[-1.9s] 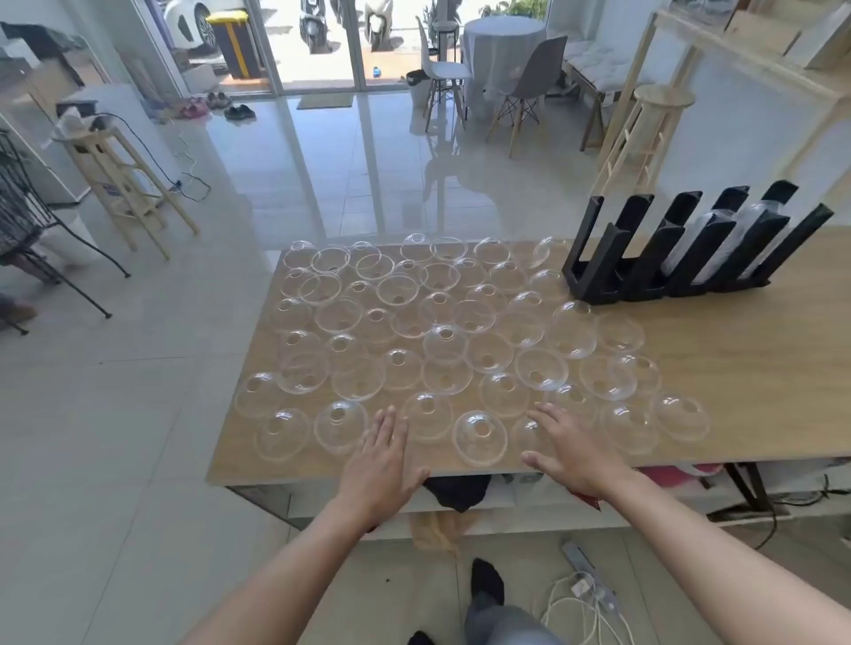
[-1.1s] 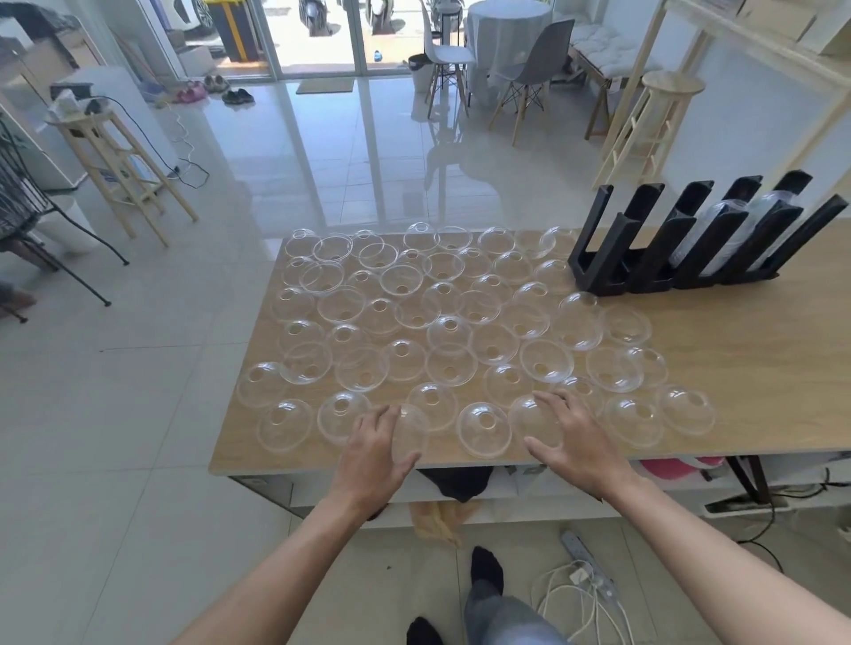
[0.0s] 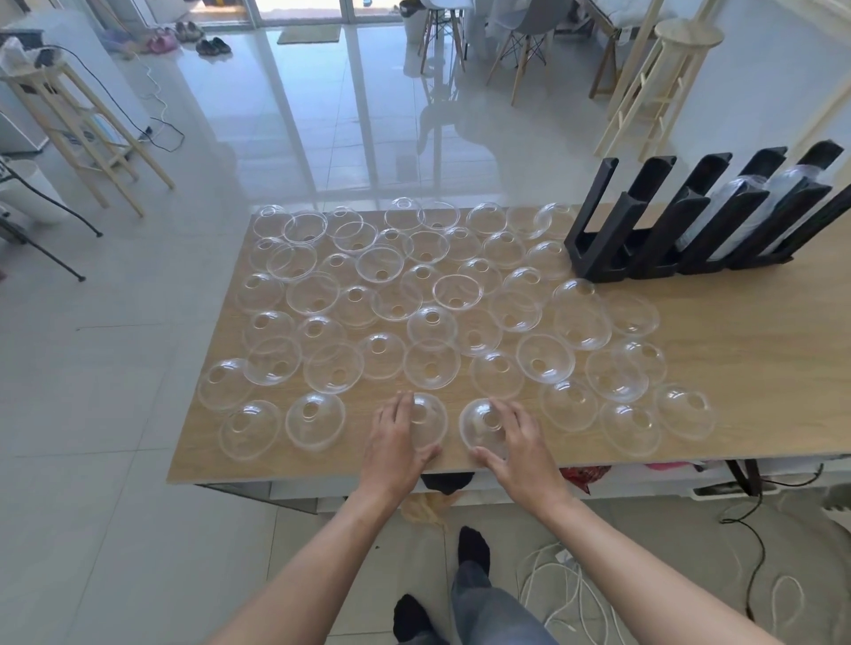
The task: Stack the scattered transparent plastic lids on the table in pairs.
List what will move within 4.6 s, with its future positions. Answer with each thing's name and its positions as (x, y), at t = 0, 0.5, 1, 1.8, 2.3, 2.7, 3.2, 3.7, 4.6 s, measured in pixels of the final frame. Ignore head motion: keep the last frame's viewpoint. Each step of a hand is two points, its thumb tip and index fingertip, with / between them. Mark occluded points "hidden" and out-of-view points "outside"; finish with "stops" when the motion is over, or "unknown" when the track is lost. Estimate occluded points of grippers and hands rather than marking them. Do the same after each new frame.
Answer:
clear plastic dome lid: (432, 364) (432, 364) (432, 361) (406, 367) (417, 417) (420, 417) (434, 401) (439, 410) hidden
clear plastic dome lid: (496, 375) (496, 375) (496, 377) (495, 376) (489, 423) (493, 428) (502, 404) (505, 405) hidden
clear plastic dome lid: (475, 334) (475, 334) (475, 334) (475, 334) (475, 334) (475, 334) (475, 334) (475, 339) (429, 400)
clear plastic dome lid: (544, 356) (544, 356) (544, 356) (544, 356) (544, 356) (544, 356) (544, 356) (553, 357) (517, 400)
left hand: (440, 446)/(409, 392) (433, 403)/(403, 374) (450, 379)/(444, 371) (383, 382)/(390, 373) (384, 422)/(393, 419) (420, 442)/(398, 387) (443, 405)/(412, 368) (471, 356)/(472, 347) (398, 409)/(406, 403)
right hand: (473, 450)/(492, 398) (496, 389)/(515, 359) (485, 385)/(502, 347) (480, 376)/(502, 342) (470, 420)/(493, 382) (470, 447)/(503, 394) (494, 404)/(521, 366) (544, 382)/(538, 378) (541, 421)/(539, 418)

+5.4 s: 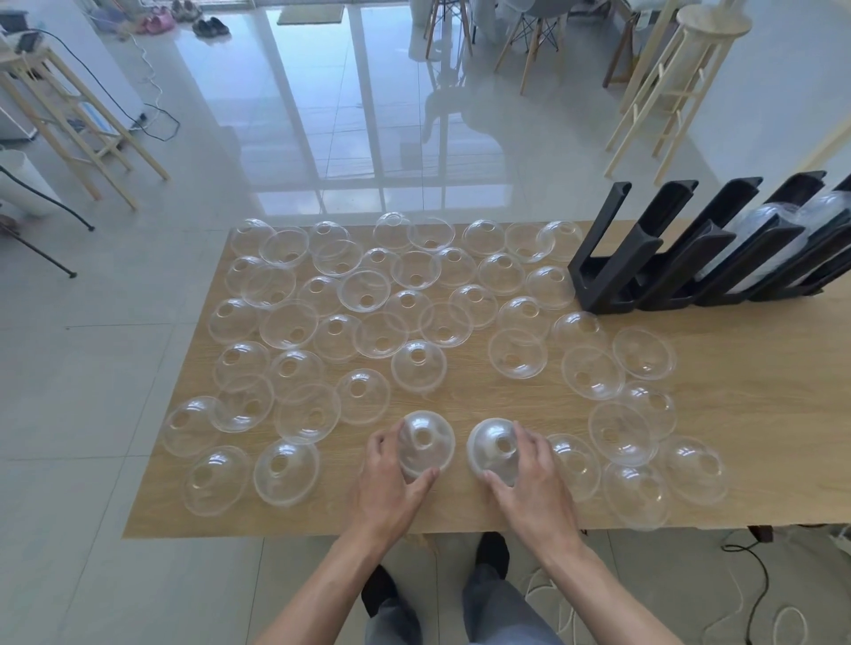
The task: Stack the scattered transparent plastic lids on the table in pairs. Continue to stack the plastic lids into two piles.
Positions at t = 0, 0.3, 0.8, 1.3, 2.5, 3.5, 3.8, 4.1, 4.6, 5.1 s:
clear plastic dome lid: (419, 364) (419, 364) (423, 370) (424, 368) (427, 434) (430, 425) (430, 425) (430, 425) hidden hidden
clear plastic dome lid: (517, 352) (517, 352) (517, 361) (513, 371) (502, 449) (500, 421) (500, 421) (500, 421) hidden hidden
clear plastic dome lid: (380, 334) (380, 334) (380, 334) (380, 334) (380, 334) (385, 336) (396, 328) (410, 347) (430, 421) (435, 420)
clear plastic dome lid: (444, 324) (444, 324) (444, 324) (444, 324) (444, 324) (441, 326) (448, 325) (508, 347) (501, 420) (499, 413)
left hand: (439, 466)/(402, 416) (423, 399)/(394, 367) (427, 378)/(420, 359) (432, 374)/(422, 372) (448, 463)/(406, 393) (391, 356)/(388, 349) (401, 340)/(398, 345) (402, 358)/(403, 352) (394, 431)/(402, 427) (447, 451)/(413, 389)
right hand: (483, 470)/(517, 419) (503, 408)/(523, 378) (517, 391)/(513, 383) (522, 382)/(518, 381) (490, 471)/(518, 423) (458, 350)/(453, 340) (472, 343)/(472, 343) (527, 361)/(527, 361) (529, 440)/(526, 437) (495, 427)/(522, 390)

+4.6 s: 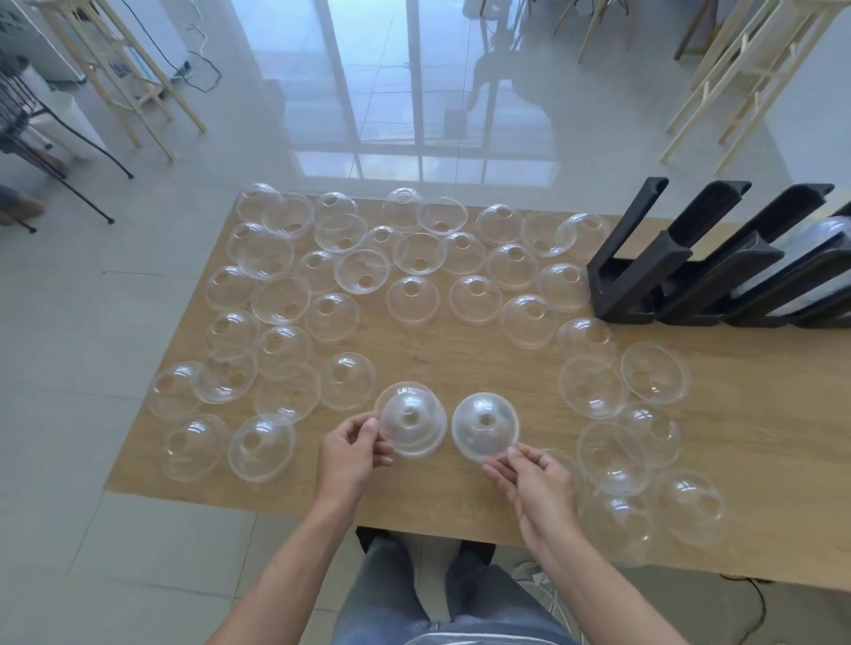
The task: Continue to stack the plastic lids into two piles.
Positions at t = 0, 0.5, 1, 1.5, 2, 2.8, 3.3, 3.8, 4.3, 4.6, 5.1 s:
clear plastic dome lid: (410, 418) (413, 419) (422, 391) (418, 389) (418, 389) hidden hidden hidden hidden hidden hidden
clear plastic dome lid: (485, 426) (480, 420) (483, 396) (489, 399) (489, 399) hidden hidden hidden hidden hidden hidden
clear plastic dome lid: (412, 299) (412, 299) (412, 299) (412, 299) (411, 317) (420, 390) (426, 373) stops
clear plastic dome lid: (528, 321) (528, 321) (528, 321) (528, 321) (520, 335) (488, 403) (492, 382) (493, 375) (492, 378) (492, 378) hidden
clear plastic dome lid: (419, 253) (419, 253) (419, 253) (419, 253) (419, 253) (419, 253) (419, 253) (419, 253) (420, 250) (425, 272) (418, 340)
clear plastic dome lid: (475, 298) (475, 298) (475, 298) (475, 298) (475, 298) (475, 298) (475, 298) (475, 298) (473, 297) (479, 303) (500, 359)
left hand: (371, 424)/(380, 420) (420, 453)/(395, 383) (436, 423)/(409, 356) (410, 321)/(402, 300) (421, 331)/(409, 290) (429, 405)/(418, 348) (444, 391)/(420, 331) (446, 352)/(408, 311) (419, 278)/(416, 263) (421, 281)/(421, 282) (392, 346)/(404, 358)
right hand: (510, 452)/(508, 448) (473, 435)/(508, 399) (468, 417)/(516, 376) (505, 337)/(546, 299) (510, 353)/(534, 309) (474, 418)/(497, 365) (479, 403)/(501, 348) (478, 372)/(513, 326) (463, 316)/(484, 269) (472, 323)/(494, 278) (487, 379)/(517, 323)

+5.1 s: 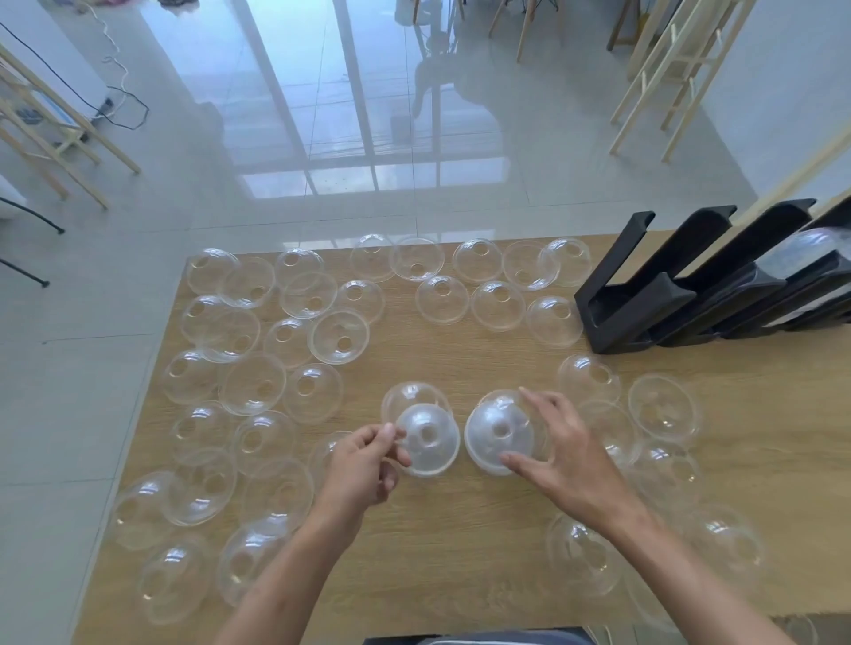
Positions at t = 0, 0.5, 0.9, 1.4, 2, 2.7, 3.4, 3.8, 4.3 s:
clear plastic dome lid: (415, 414) (426, 436) (440, 429) (442, 422) (434, 422) (435, 421) (435, 421) (435, 421) hidden
clear plastic dome lid: (606, 435) (606, 435) (606, 435) (606, 435) (606, 435) (606, 435) (600, 429) (582, 410) (423, 410)
clear plastic dome lid: (664, 408) (664, 408) (664, 408) (664, 408) (664, 408) (664, 408) (678, 401) (682, 394) (530, 411)
left hand: (388, 428)/(402, 438) (411, 459)/(375, 425) (463, 457)/(414, 395) (464, 454)/(420, 389) (454, 456)/(403, 381) (571, 447)/(544, 364) (584, 453)/(595, 448) (580, 435)/(579, 429) (392, 422)/(400, 414)
right hand: (499, 454)/(521, 384) (486, 464)/(515, 398) (501, 456)/(527, 392) (499, 449)/(535, 391) (514, 454)/(568, 391) (681, 449)/(717, 406) (707, 449)/(687, 438) (712, 419)/(712, 400) (572, 430)/(565, 419)

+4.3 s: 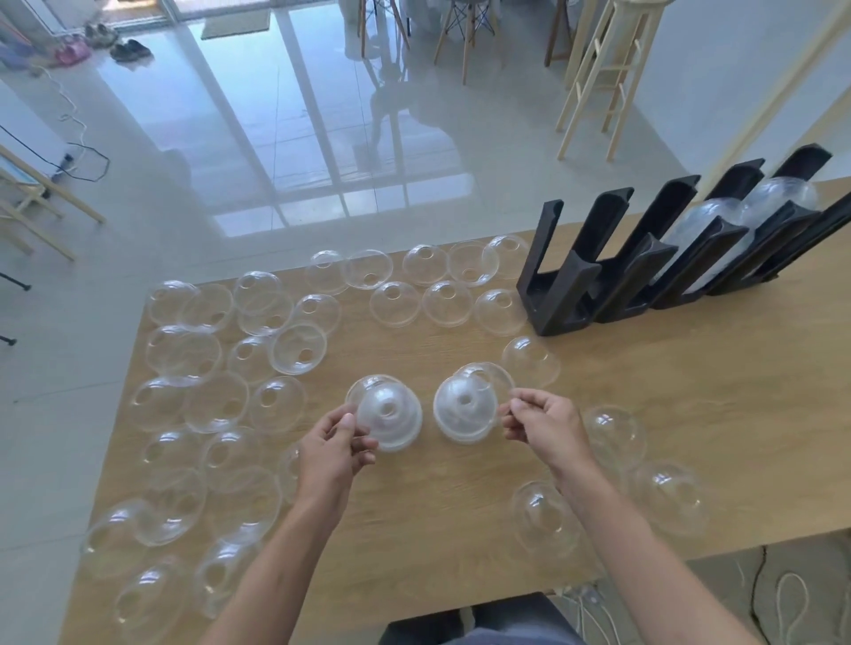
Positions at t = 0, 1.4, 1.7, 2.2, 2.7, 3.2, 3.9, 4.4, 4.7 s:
clear plastic dome lid: (380, 406) (412, 444) (412, 444) (412, 444) hidden hidden hidden hidden hidden
clear plastic dome lid: (480, 394) (504, 424) (504, 424) (504, 424) (504, 424) hidden hidden hidden hidden
clear plastic dome lid: (545, 516) (545, 516) (543, 518) (519, 517) (414, 437) (414, 435) stops
clear plastic dome lid: (591, 473) (591, 473) (591, 473) (582, 467) (527, 401) (501, 425) stops
clear plastic dome lid: (622, 539) (622, 539) (622, 539) (622, 539) (622, 539) (622, 539) (622, 539) (622, 539) (565, 506)
left hand: (350, 419)/(358, 411) (446, 526)/(418, 449) (560, 549)/(512, 472) (550, 548)/(505, 485) (435, 463)/(388, 416) (438, 465)/(392, 408) (508, 530)/(478, 460) (646, 586)/(614, 508) (598, 547)/(544, 474)
right hand: (517, 405)/(511, 396) (559, 449)/(599, 386) (656, 496)/(625, 462) (629, 496)/(616, 495) (565, 422)/(558, 414) (489, 455)/(514, 396) (691, 491)/(696, 436) (667, 525)/(686, 461) (658, 519)/(684, 451)

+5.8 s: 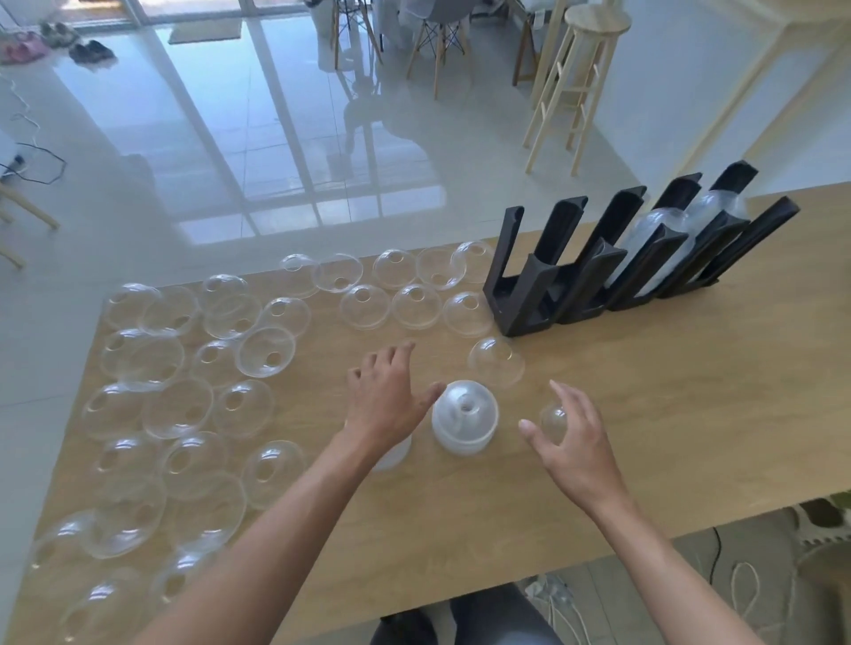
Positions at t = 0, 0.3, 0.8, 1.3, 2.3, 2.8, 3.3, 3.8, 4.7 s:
clear plastic dome lid: (496, 360) (498, 358) (485, 355) (398, 358) (387, 427) (385, 426) (385, 426) (385, 426) hidden
clear plastic dome lid: (564, 423) (565, 420) (549, 411) (467, 409) (463, 417) (464, 417) (464, 417) (464, 417) hidden
clear plastic dome lid: (364, 306) (364, 306) (364, 306) (364, 306) (364, 306) (364, 306) (363, 341) (357, 351) (390, 424)
clear plastic dome lid: (468, 313) (468, 313) (468, 313) (468, 313) (468, 313) (468, 313) (465, 331) (461, 345) (463, 412)
left hand: (443, 381)/(410, 341) (510, 365)/(470, 348) (509, 357)/(467, 344) (419, 358)/(379, 332) (410, 455)/(374, 385) (392, 334)/(355, 303) (384, 351)/(360, 307) (373, 363)/(345, 318) (414, 441)/(382, 382)
right hand: (523, 422)/(553, 381) (551, 428)/(581, 385) (536, 419)/(553, 373) (450, 413)/(468, 364) (437, 437)/(478, 368) (462, 326)/(480, 296) (456, 348)/(471, 302) (455, 357)/(471, 320) (452, 432)/(470, 376)

